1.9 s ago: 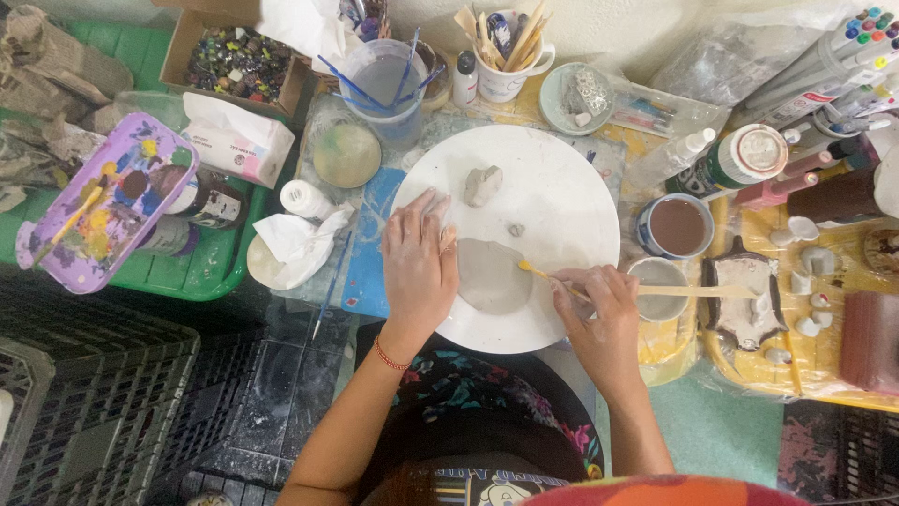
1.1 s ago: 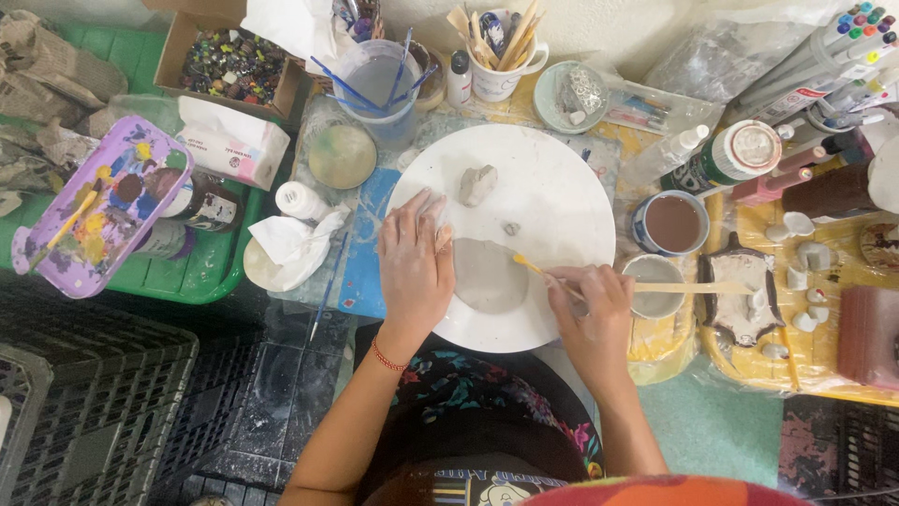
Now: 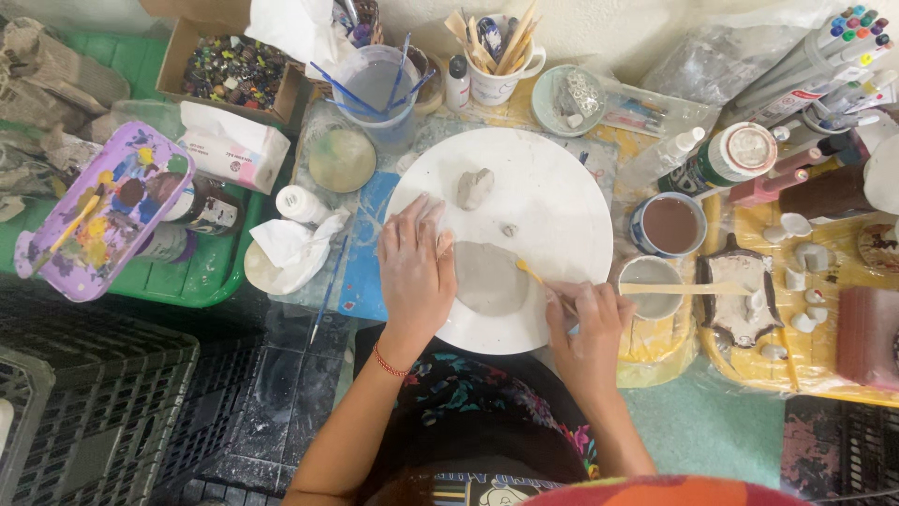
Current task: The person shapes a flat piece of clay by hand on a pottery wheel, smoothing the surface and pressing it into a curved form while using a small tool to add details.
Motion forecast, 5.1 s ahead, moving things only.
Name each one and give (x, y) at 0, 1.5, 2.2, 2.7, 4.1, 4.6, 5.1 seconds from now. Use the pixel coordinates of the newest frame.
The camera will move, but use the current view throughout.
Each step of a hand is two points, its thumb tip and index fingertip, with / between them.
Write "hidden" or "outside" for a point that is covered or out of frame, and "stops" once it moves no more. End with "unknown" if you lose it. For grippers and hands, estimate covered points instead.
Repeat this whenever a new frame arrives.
yellow sculpting tool: (546, 287) (586, 260) stops
small grey clay bit: (508, 231) (537, 308) (546, 330) (555, 283) (519, 233) stops
tiny grey clay disc: hidden hidden hidden (597, 316) (559, 319) (561, 322) hidden
left hand: (449, 241)/(441, 205) (532, 309)/(541, 321) (543, 319)/(553, 337) (545, 287)/(554, 279) (517, 243)/(607, 227) (520, 251)/(604, 228) (520, 254)/(596, 225)
right hand: (551, 302)/(554, 293) (548, 319)/(555, 307) (556, 341)/(566, 333) (602, 321)/(613, 313) (572, 357)/(570, 327) (564, 346)/(576, 324) (611, 331)/(622, 315)

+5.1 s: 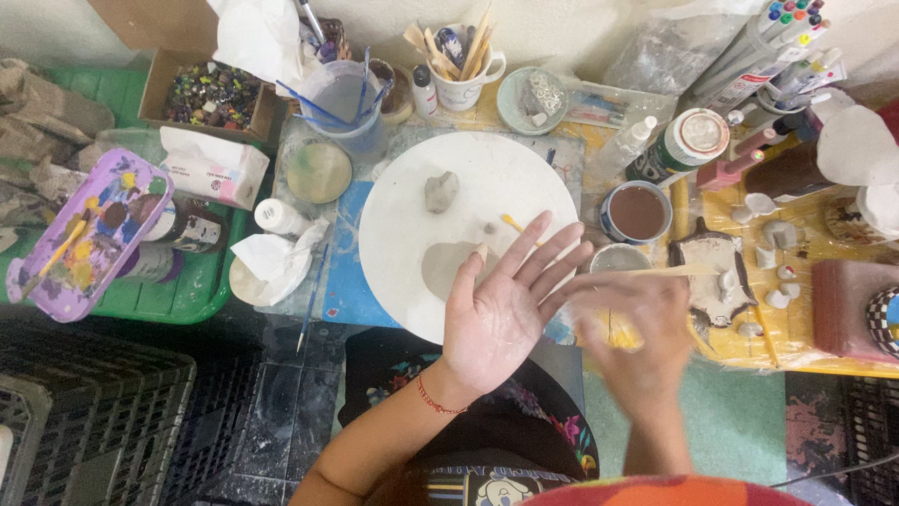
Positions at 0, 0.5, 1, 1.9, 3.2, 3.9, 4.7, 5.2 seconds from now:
tiny grey clay disc: hidden hidden hidden (496, 357) (489, 363) (498, 365) (503, 376) (508, 383)
left hand: (480, 245)/(553, 213) (478, 250)/(539, 219) (459, 242)/(524, 209) (451, 268)/(537, 225) (450, 270)/(523, 231) (449, 276)/(539, 238) (444, 283)/(532, 248) (425, 304)/(528, 270)
right hand: (579, 315)/(585, 298) (643, 209)/(648, 207) (634, 235)/(637, 228) (500, 380)/(515, 355) (508, 398)/(517, 374) (506, 382)/(515, 373) (535, 396)/(554, 379) (519, 382)/(551, 320)

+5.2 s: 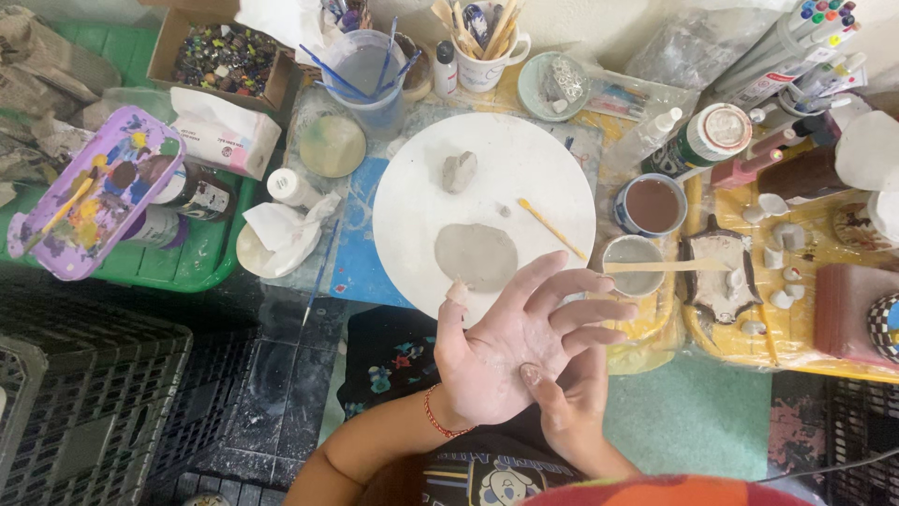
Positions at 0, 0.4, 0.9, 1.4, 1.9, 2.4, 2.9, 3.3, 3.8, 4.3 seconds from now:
tiny grey clay disc: (527, 370) (528, 370) (522, 367) (520, 365) (523, 354) (540, 349) (532, 361) (529, 355) (538, 349) (527, 352)
left hand: (454, 285)/(564, 256) (449, 281)/(555, 245) (449, 285)/(567, 253) (453, 280)/(566, 248) (463, 268)/(568, 234) (470, 273)/(578, 250) (462, 270)/(563, 237) (451, 265)/(519, 227) (481, 270)/(548, 245) (452, 284)/(545, 254)
right hand: (532, 371)/(566, 310) (532, 374)/(583, 303) (527, 372)/(554, 315) (532, 366)/(547, 312) (534, 353)/(547, 306) (538, 344)/(553, 310) (537, 360)/(541, 326) (530, 356)/(523, 320) (546, 351)/(540, 318) (531, 357)/(529, 335)

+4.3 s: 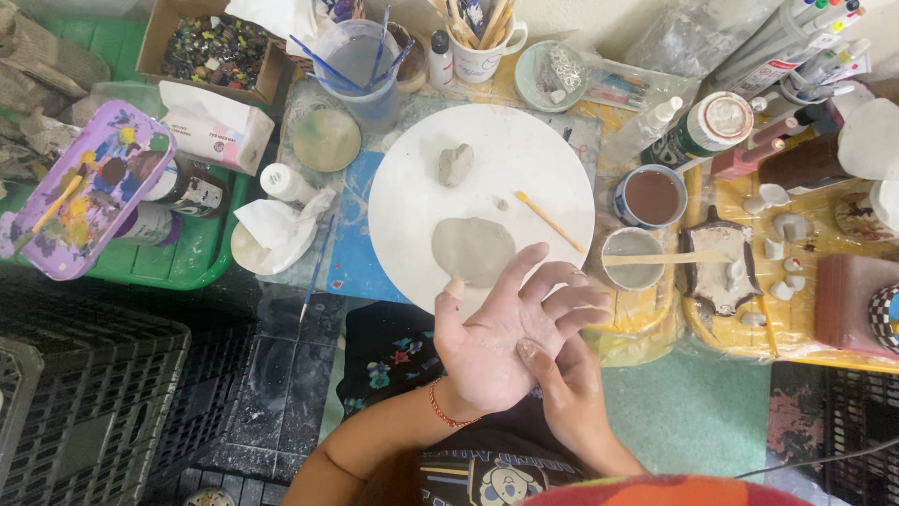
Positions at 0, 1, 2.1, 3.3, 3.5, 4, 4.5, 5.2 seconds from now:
flat grey clay slab: (472, 250) (472, 250) (472, 250) (472, 250) (472, 250) (472, 250) (445, 252) (479, 241)
tiny grey clay disc: (525, 347) (528, 353) (527, 355) (532, 333) (538, 325) (523, 329) (485, 316) (504, 302)
left hand: (448, 280)/(543, 248) (435, 275)/(528, 262) (377, 320)/(474, 206) (391, 327)/(436, 220) (357, 300)/(365, 217) (440, 313)/(441, 264) (428, 292)/(441, 258) (469, 334)/(485, 284)
right hand: (531, 351)/(528, 329) (535, 361)/(529, 339) (514, 381)/(567, 342) (547, 334)/(542, 329) (553, 320)/(541, 326) (530, 344)/(524, 322) (496, 322)/(488, 308) (514, 314)/(516, 298)

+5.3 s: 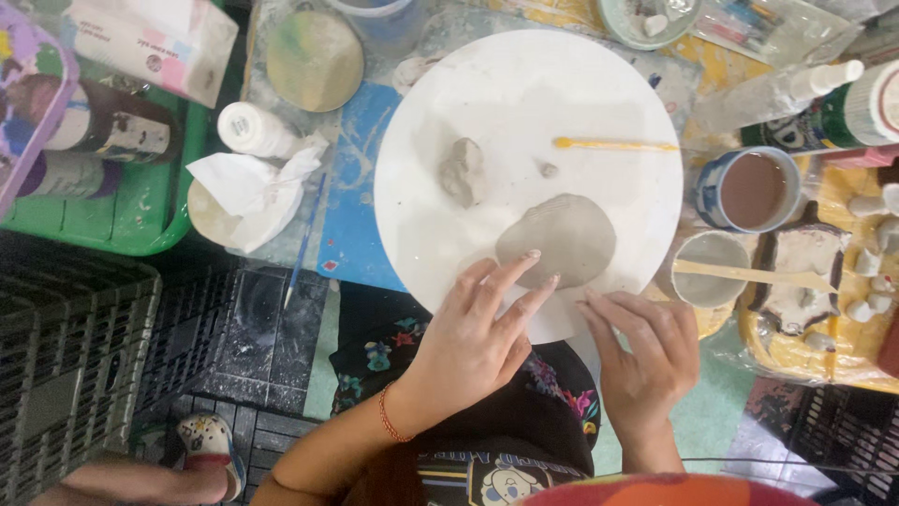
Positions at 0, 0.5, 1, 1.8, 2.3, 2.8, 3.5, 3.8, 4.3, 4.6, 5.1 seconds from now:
flat grey clay slab: (559, 240) (574, 240) (577, 240) (580, 237) (581, 237) (581, 237) (584, 243) (583, 248) (595, 240) (605, 261) (607, 343)
left hand: (523, 335)/(550, 276) (538, 323)/(574, 274) (544, 338)/(569, 273) (535, 334)/(572, 273) (530, 332)/(570, 273) (529, 333)/(569, 273) (524, 334)/(565, 277) (561, 318)/(563, 273) (564, 289)/(561, 268) (562, 278)/(565, 241) (475, 251)/(599, 199)
right hand: (586, 306)/(596, 294) (599, 297)/(610, 290) (593, 301)/(600, 293) (603, 297)/(598, 272) (632, 284)/(594, 275) (633, 296)/(598, 281) (634, 290)/(596, 273) (632, 293)/(593, 274) (595, 288)/(600, 237) (604, 262)/(604, 232) (548, 374)/(572, 352)

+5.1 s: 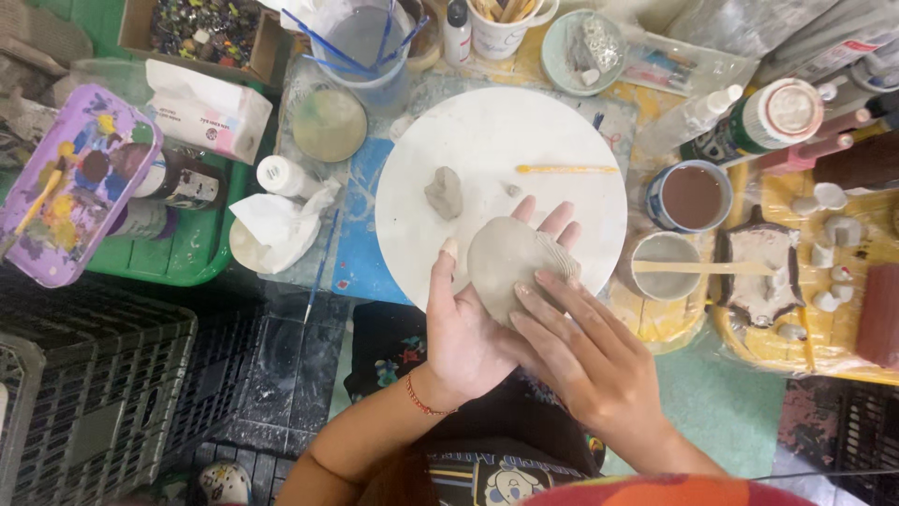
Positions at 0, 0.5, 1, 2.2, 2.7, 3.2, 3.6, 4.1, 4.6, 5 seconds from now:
flat grey clay slab: (520, 268) (522, 295) (538, 303) (501, 287) (502, 290) (401, 249) (394, 248) (417, 256) (437, 262) (459, 269)
left hand: (445, 236)/(537, 199) (433, 252)/(558, 214) (449, 271)/(579, 232) (401, 252)/(523, 205) (413, 256)/(534, 209) (298, 243)/(400, 165) (295, 236)/(394, 167) (318, 236)/(424, 173) (333, 241)/(438, 168) (358, 248)/(460, 176)
right hand: (513, 340)/(524, 313) (586, 338)/(585, 328) (533, 352)/(550, 333) (545, 339)/(587, 327) (536, 333)/(565, 324) (552, 224)/(570, 206) (522, 190)/(529, 174) (518, 191)/(528, 176) (525, 192)/(525, 182) (525, 306)/(557, 249)

